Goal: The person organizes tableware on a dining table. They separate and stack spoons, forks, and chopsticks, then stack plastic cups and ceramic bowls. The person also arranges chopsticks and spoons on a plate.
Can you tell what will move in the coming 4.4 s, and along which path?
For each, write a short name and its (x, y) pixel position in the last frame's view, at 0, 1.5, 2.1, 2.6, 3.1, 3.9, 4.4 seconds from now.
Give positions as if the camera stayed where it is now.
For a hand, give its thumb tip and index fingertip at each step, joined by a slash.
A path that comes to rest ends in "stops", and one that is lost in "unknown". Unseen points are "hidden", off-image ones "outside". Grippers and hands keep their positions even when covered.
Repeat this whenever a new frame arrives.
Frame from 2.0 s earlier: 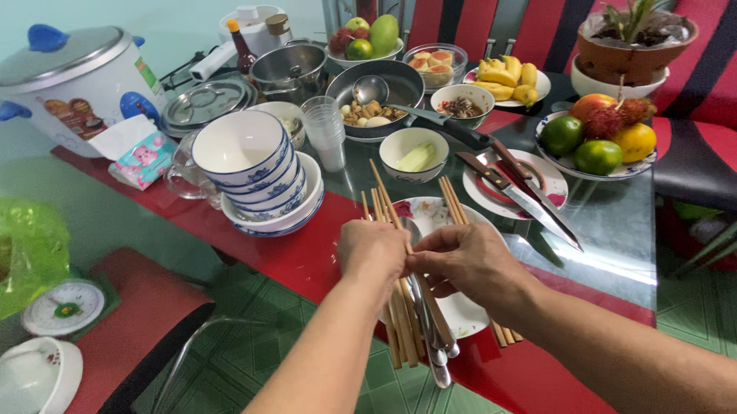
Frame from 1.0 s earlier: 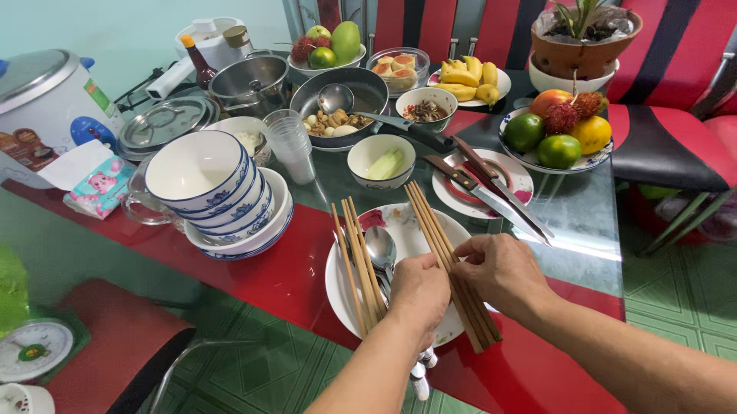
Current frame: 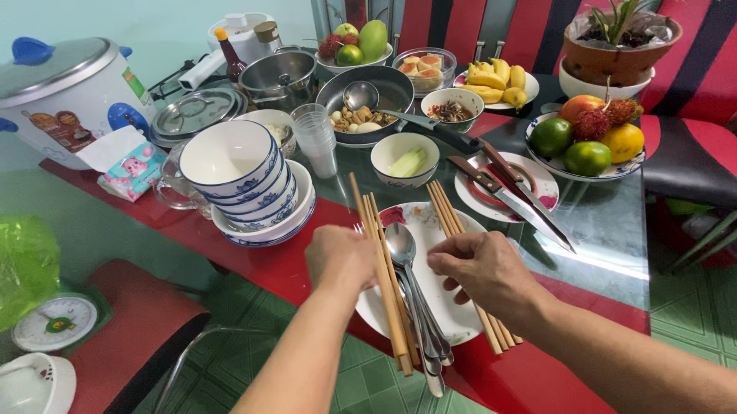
wooden chopstick: hidden hidden (384, 285) (373, 273) (448, 268) hidden hidden
wooden chopstick: hidden hidden hidden hidden hidden (391, 290) (382, 273)
left hand: (367, 246)/(371, 250) (368, 268)/(356, 262) (382, 273)/(376, 268) (374, 265)/(376, 259) (444, 265)/(461, 259) (388, 273)/(385, 273) (385, 265)/(382, 271)
right hand: (427, 254)/(429, 263) (454, 271)/(458, 274) (442, 273)/(441, 274) (419, 275)/(416, 279) (447, 276)/(455, 274) (447, 280)/(451, 279) (421, 277)/(424, 282)

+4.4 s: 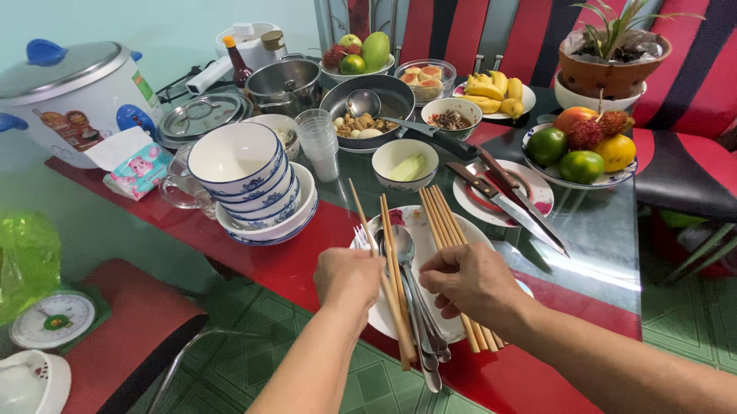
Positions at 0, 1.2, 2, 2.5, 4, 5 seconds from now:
wooden chopstick: hidden (393, 270) (398, 285) (397, 275) hidden hidden
wooden chopstick: hidden (404, 275) (404, 275) (404, 275) (399, 279) (454, 269)
left hand: (383, 263)/(380, 269) (467, 270)/(476, 271) (391, 269)/(386, 276) (394, 269)/(388, 273) (394, 278)/(392, 274) (449, 261)/(448, 261)
right hand: (418, 274)/(421, 280) (489, 267)/(490, 271) (487, 256)/(486, 265) (462, 260)/(459, 266) (460, 283)/(472, 274) (479, 278)/(492, 274)

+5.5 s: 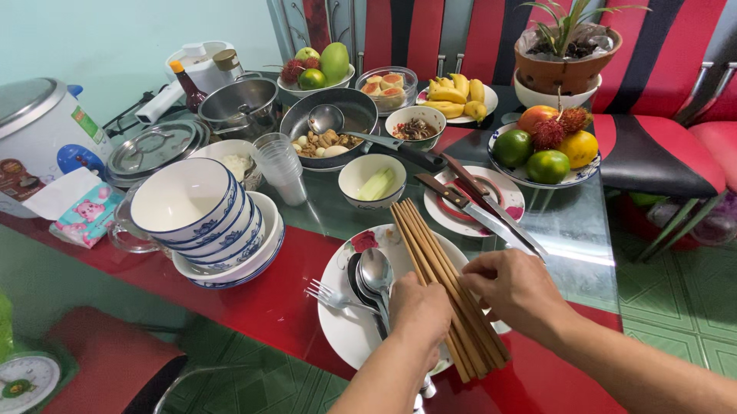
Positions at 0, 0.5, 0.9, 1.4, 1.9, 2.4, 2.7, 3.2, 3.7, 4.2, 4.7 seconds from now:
metal fork: (368, 308) (368, 308) (368, 308) (368, 308) (368, 308) (362, 313) (355, 312) (356, 300) (355, 300) (343, 286) (341, 282)
metal spoon: (393, 319) (393, 319) (393, 319) (393, 319) (393, 319) (393, 319) (393, 319) (380, 317) (381, 325) (368, 322) (371, 324)
metal spoon: hidden hidden hidden hidden hidden hidden hidden hidden hidden (399, 342) (417, 356)
left hand: (434, 291)/(437, 283) (440, 288)/(448, 273) (448, 296)/(453, 270) (448, 299)/(440, 276) (356, 296)/(359, 289) (380, 297)/(383, 297) (379, 299)/(386, 300) (379, 315)/(382, 318) (375, 332)/(369, 321) (337, 303)/(346, 301) (346, 306)/(356, 290)
right hand: (459, 276)/(464, 277) (450, 269)/(453, 265) (463, 265)/(464, 261) (466, 259)/(460, 253) (464, 236)/(462, 239) (387, 313)/(406, 321) (377, 316)/(397, 332) (375, 316)/(374, 320) (385, 325)/(382, 334) (401, 336)/(401, 344) (408, 354)/(428, 336)

